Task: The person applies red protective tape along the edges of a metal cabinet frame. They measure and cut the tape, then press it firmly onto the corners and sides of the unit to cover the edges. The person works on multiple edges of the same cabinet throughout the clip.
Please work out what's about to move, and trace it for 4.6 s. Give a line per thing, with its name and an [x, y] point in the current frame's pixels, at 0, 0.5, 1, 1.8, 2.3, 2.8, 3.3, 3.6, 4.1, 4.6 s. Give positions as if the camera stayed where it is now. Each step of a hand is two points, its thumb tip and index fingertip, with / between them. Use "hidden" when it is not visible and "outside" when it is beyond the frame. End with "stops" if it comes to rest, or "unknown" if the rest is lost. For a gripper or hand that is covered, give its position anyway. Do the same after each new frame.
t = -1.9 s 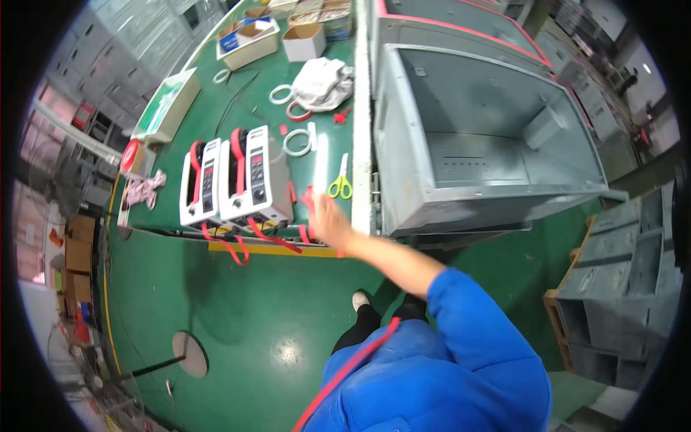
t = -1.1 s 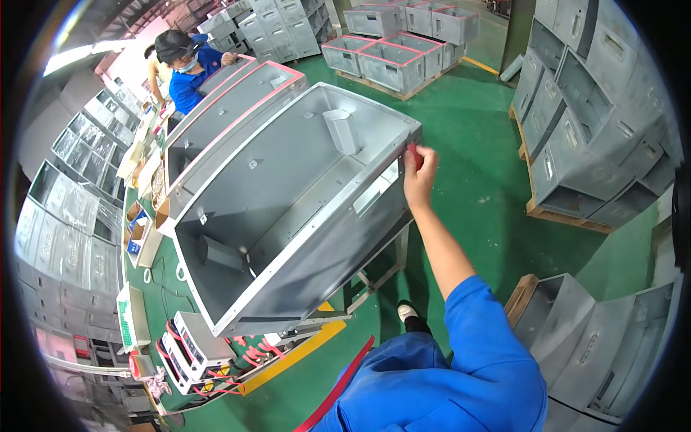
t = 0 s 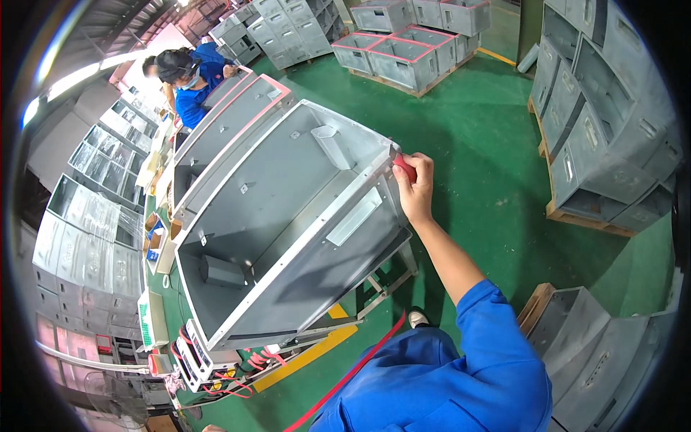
red utility knife: [403, 165] [402, 164] [405, 162] [414, 155] [431, 138] [278, 308] [277, 312] [266, 352] [235, 322] [235, 322]
long red tape strip: [351, 375] [346, 385] [346, 382] [344, 381] [288, 426] outside outside outside outside [241, 420]
left hand: outside outside outside outside outside outside outside outside outside [239, 427]/[235, 426]
right hand: [396, 169]/[404, 162] [395, 168]/[402, 158] [400, 165]/[406, 155] [406, 160]/[413, 150] [422, 149]/[421, 142] [260, 323]/[263, 323] [253, 326]/[256, 325] [250, 363]/[256, 362] [226, 364]/[222, 353] [270, 301]/[252, 273]

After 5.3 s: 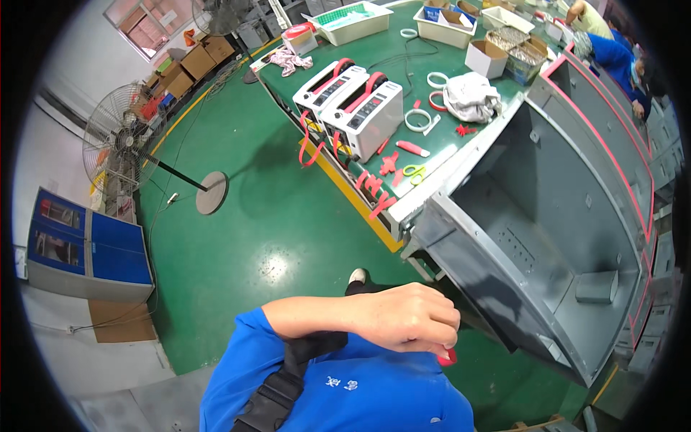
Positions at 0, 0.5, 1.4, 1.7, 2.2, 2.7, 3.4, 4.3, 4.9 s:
long red tape strip: [447, 357] [487, 332] [541, 322] [566, 316] [563, 314] [552, 319] stops
left hand: [442, 355]/[441, 342] [471, 288]/[467, 276] [406, 139]/[405, 134] [423, 142]/[419, 143] [411, 149]/[408, 153] [399, 150]/[397, 150] [399, 151]/[394, 153] [390, 152]/[387, 150] [393, 153]/[389, 151]
right hand: [460, 396]/[456, 396] [492, 367]/[491, 362] [571, 397]/[574, 393] [599, 379]/[600, 378] [601, 371]/[601, 372] [593, 373]/[592, 374] stops

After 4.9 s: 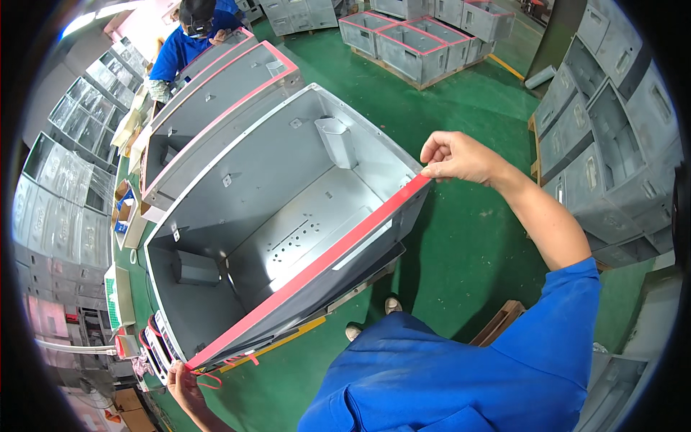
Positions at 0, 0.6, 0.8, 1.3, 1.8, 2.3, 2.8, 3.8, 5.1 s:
long red tape strip: [315, 267] [306, 281] [296, 287] [287, 292] [289, 288] [278, 298] [267, 305] [283, 294] [257, 313]
right hand: [426, 171]/[426, 165] [428, 166]/[428, 167] [428, 166]/[431, 166] [428, 164]/[431, 165] [427, 164]/[430, 163] [435, 160]/[437, 158] [384, 232]/[374, 212] [349, 268]/[333, 242] [300, 308]/[274, 290]

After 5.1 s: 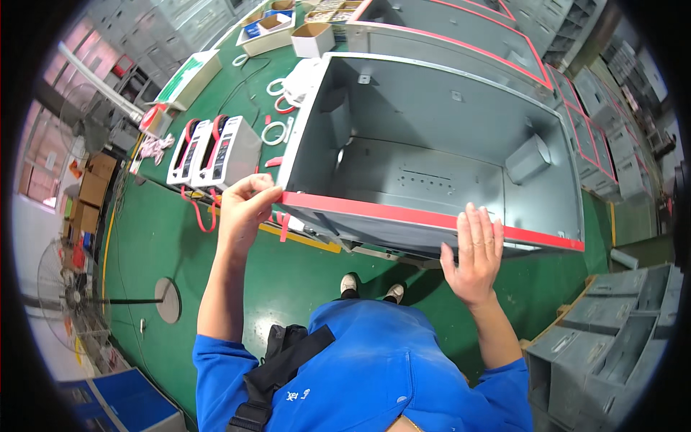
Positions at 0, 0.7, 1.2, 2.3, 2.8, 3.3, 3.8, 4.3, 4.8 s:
gray metal cabinet frame: [432, 160] [432, 160] [432, 160] [432, 160] [432, 160] [432, 160] [432, 160] [437, 165] [452, 181]
long red tape strip: [432, 218] [437, 213] [442, 212] [444, 210] [448, 211] [441, 216] [445, 222] [479, 74] [479, 74]
left hand: [277, 190]/[270, 194] [286, 189]/[276, 194] [289, 189]/[278, 194] [291, 189]/[282, 193] [294, 191]/[286, 192] [263, 188]/[263, 181] [262, 159]/[271, 140] [281, 159]/[297, 161] [379, 284]/[398, 227]
right hand: [449, 244]/[463, 215] [455, 243]/[468, 214] [455, 244]/[469, 213] [389, 234]/[388, 199] [392, 234]/[391, 199] [327, 224]/[316, 194] [388, 241]/[409, 207] [575, 243]/[592, 234] [534, 245]/[557, 231]

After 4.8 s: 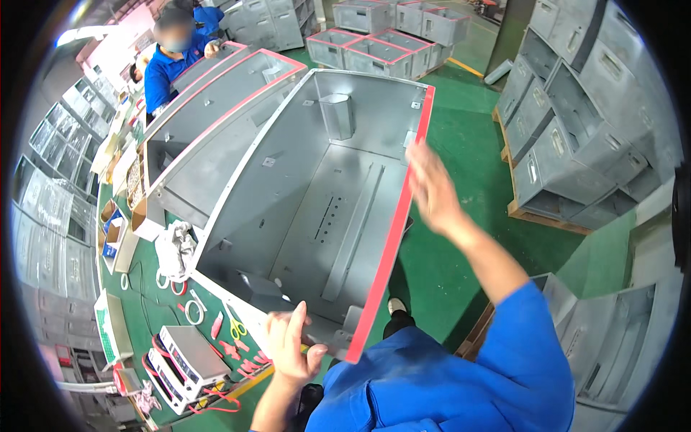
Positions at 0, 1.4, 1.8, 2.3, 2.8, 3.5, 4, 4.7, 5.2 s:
gray metal cabinet frame: [318, 211] [388, 237] [421, 203] [348, 211] [320, 206] [311, 199] stops
long red tape strip: [233, 407] [233, 407] [233, 407] [233, 407] [233, 407] [239, 404] outside [283, 405] [349, 334]
left hand: [328, 348]/[299, 301] [289, 336]/[307, 260] [362, 248]/[350, 220] [367, 293]/[344, 288] [369, 255]/[330, 226] [209, 401]/[210, 404] outside [283, 412]/[278, 404] [256, 392]/[257, 390]
right hand: [407, 182]/[410, 151] [450, 321]/[436, 304] [500, 265]/[487, 260] [486, 202]/[475, 204] [439, 158]/[435, 162] [362, 312]/[362, 313] [294, 365]/[290, 359] [275, 411]/[277, 403] [437, 280]/[450, 275]

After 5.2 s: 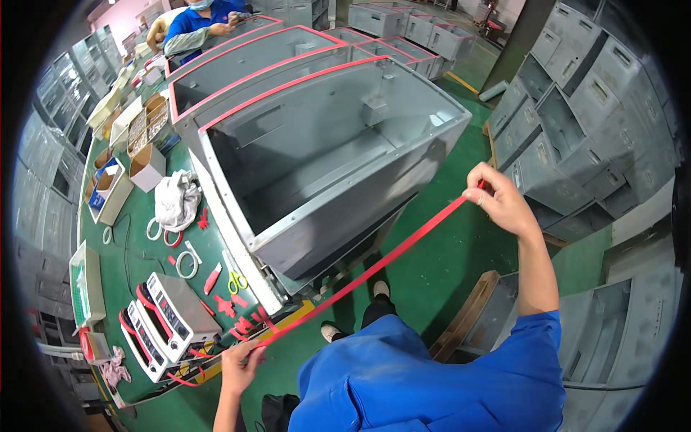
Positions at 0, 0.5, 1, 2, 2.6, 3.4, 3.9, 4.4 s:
long red tape strip: [373, 270] [388, 175] [385, 157] [382, 173] [381, 175] [382, 175] stops
left hand: [260, 346]/[261, 343] [217, 270]/[218, 268] [203, 270]/[203, 270] [197, 273]/[197, 277] [198, 275]/[196, 279] [197, 278]/[194, 283] [196, 279]/[197, 281] [200, 282]/[198, 287]
right hand: [467, 194]/[475, 192] [485, 115]/[484, 113] [464, 103]/[463, 103] [461, 114]/[462, 118] stops

